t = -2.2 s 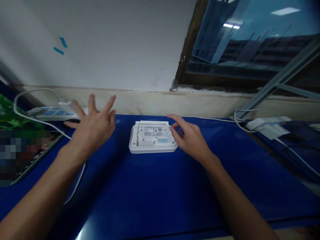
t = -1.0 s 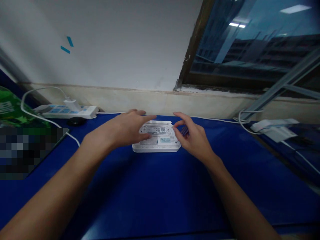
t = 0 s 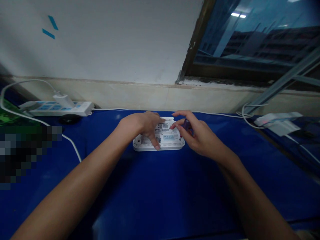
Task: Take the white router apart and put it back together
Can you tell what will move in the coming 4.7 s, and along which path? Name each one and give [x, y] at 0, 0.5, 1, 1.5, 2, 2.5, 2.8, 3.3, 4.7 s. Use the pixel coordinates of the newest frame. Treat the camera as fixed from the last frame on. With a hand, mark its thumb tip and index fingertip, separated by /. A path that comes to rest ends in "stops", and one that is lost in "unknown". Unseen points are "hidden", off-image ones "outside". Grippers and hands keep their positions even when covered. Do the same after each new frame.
white vented router cover: [160, 134] [160, 134] [160, 134] [160, 134] [161, 135] [167, 136] stops
blue-handled screwdriver: [186, 127] [188, 128] [189, 129] [189, 128] [191, 128] [195, 128] [199, 127] [196, 127] [199, 129]
left hand: [157, 149]/[167, 121] [155, 148]/[165, 120] [153, 147]/[165, 120] [153, 147]/[165, 121] [156, 148]/[167, 121] [167, 149]/[173, 123] stops
right hand: [178, 129]/[172, 116] [177, 126]/[179, 120] [179, 127]/[176, 118] [182, 130]/[175, 112] [185, 133]/[178, 111] [188, 130]/[181, 115] [193, 130]/[183, 113] [190, 129]/[183, 117] [189, 130]/[182, 117]

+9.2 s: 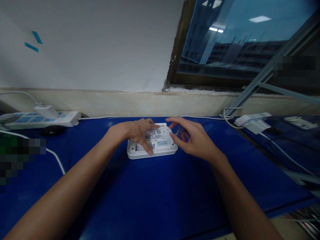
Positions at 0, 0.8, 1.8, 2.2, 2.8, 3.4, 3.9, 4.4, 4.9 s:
blue-handled screwdriver: [182, 132] [188, 127] [208, 126] [208, 127] [208, 127] [206, 122] [188, 122] [184, 123] [183, 120]
screwdriver shaft with red collar: hidden [178, 139] [207, 140] [208, 140] [208, 141] [203, 137] [178, 130] [173, 126] [156, 112]
small dark screw: hidden [174, 143] [190, 144] [191, 145] [193, 145] [190, 147] stops
left hand: [152, 155]/[161, 127] [155, 154]/[163, 125] [187, 141]/[192, 144] [186, 143]/[192, 145] [189, 147]/[194, 145] [186, 140]/[189, 137] [157, 152]/[160, 127] [164, 129]/[167, 130] [154, 106]/[152, 107]
right hand: [174, 136]/[167, 121] [180, 133]/[179, 110] [205, 131]/[201, 117] [206, 131]/[201, 117] [205, 132]/[200, 117] [198, 126]/[202, 111] [181, 122]/[190, 114] [183, 117]/[185, 118] [181, 120]/[185, 121]

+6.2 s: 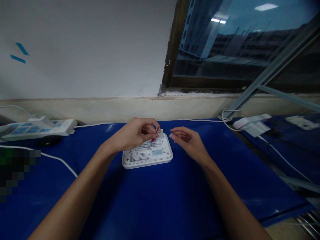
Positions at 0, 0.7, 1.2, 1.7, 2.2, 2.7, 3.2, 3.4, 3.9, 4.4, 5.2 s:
white router body: [147, 152] [147, 152] [147, 152] [147, 152] [147, 152] [151, 151] [150, 150] [149, 151] [150, 151] [150, 150] [155, 144]
white vented router cover: [147, 149] [147, 149] [147, 149] [147, 149] [147, 149] [154, 149] [153, 148] [152, 148] [152, 148] [154, 148] [159, 138]
blue-handled screwdriver: [175, 137] [178, 141] [176, 142] [175, 138] [182, 139] [192, 146] [190, 147] [190, 147] [190, 147] [189, 146] [186, 138]
screwdriver shaft with red collar: [154, 138] [160, 140] [159, 140] [166, 135] [171, 138] [178, 150] [178, 151] [179, 150] [179, 150] [176, 151] [177, 134]
left hand: [160, 136]/[160, 133] [157, 144]/[162, 142] [160, 145]/[165, 141] [165, 133]/[165, 124] [154, 150]/[154, 131] [156, 165]/[160, 134] [154, 165]/[159, 134] [154, 166]/[159, 134] [154, 165]/[160, 134] [155, 167]/[166, 132] [163, 153]/[165, 118]
right hand: [171, 136]/[171, 132] [170, 142]/[169, 137] [169, 146]/[166, 141] [171, 144]/[168, 135] [176, 142]/[174, 138] [186, 152]/[184, 149] [184, 154]/[182, 149] [185, 154]/[183, 150] [185, 153]/[184, 149] [181, 148]/[180, 149] [183, 135]/[181, 135]

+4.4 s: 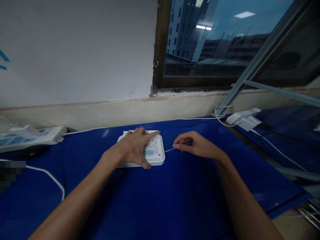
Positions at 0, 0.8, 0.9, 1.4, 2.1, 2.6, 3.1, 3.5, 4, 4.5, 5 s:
white router body: [143, 151] [146, 144] [147, 144] [141, 152] [142, 153] [150, 147] [138, 147] [137, 151] stops
white vented router cover: [147, 149] [150, 137] [151, 138] [147, 149] [147, 150] [153, 143] [140, 144] [138, 149] [137, 150] [134, 150] [134, 150]
blue-handled screwdriver: [182, 144] [178, 136] [178, 136] [180, 138] [178, 140] [177, 136] [177, 138] [176, 146] [173, 155] [169, 161] [165, 167]
screwdriver shaft with red collar: [170, 150] [170, 133] [169, 133] [169, 140] [169, 142] [169, 133] [169, 138] [163, 149] [158, 160] [158, 163] [157, 165]
left hand: [149, 169]/[159, 132] [155, 153]/[156, 117] [156, 155]/[157, 118] [144, 171]/[159, 132] [145, 171]/[160, 135] [156, 165]/[163, 121] [158, 142]/[145, 119] [141, 144]/[141, 127] [138, 143]/[139, 128] [134, 140]/[138, 130] [138, 135]/[139, 128]
right hand: [174, 146]/[174, 148] [175, 133]/[174, 133] [175, 133]/[174, 133] [174, 139]/[175, 138] [173, 140]/[173, 140] [175, 133]/[173, 133] [173, 137]/[174, 136] [170, 152]/[168, 149] [164, 161]/[161, 160] [157, 161]/[156, 167] [160, 170]/[155, 170]

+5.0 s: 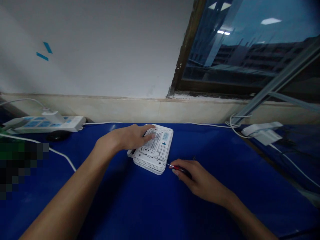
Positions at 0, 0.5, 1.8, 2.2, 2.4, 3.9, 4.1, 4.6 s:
white router body: [153, 150] [155, 150] [159, 153] [156, 158] stops
white vented router cover: [154, 148] [157, 148] [158, 148] [162, 139] [163, 136] [140, 137] [141, 139] [142, 139]
blue-handled screwdriver: [179, 169] [194, 155] hidden hidden hidden hidden hidden hidden
screwdriver shaft with red collar: [171, 166] [185, 153] hidden hidden hidden hidden hidden hidden
left hand: [157, 134]/[154, 127] [172, 155]/[162, 127] [146, 162]/[161, 132] [147, 154]/[166, 126] [147, 142]/[166, 133] [141, 123]/[139, 112] [145, 123]/[142, 113] [147, 124]/[143, 116]
right hand: [174, 172]/[169, 171] [191, 157]/[188, 160] [172, 165]/[168, 132] [173, 154]/[175, 130] [175, 147]/[175, 130] [165, 144]/[164, 134] [162, 141]/[162, 134] [160, 137]/[159, 134]

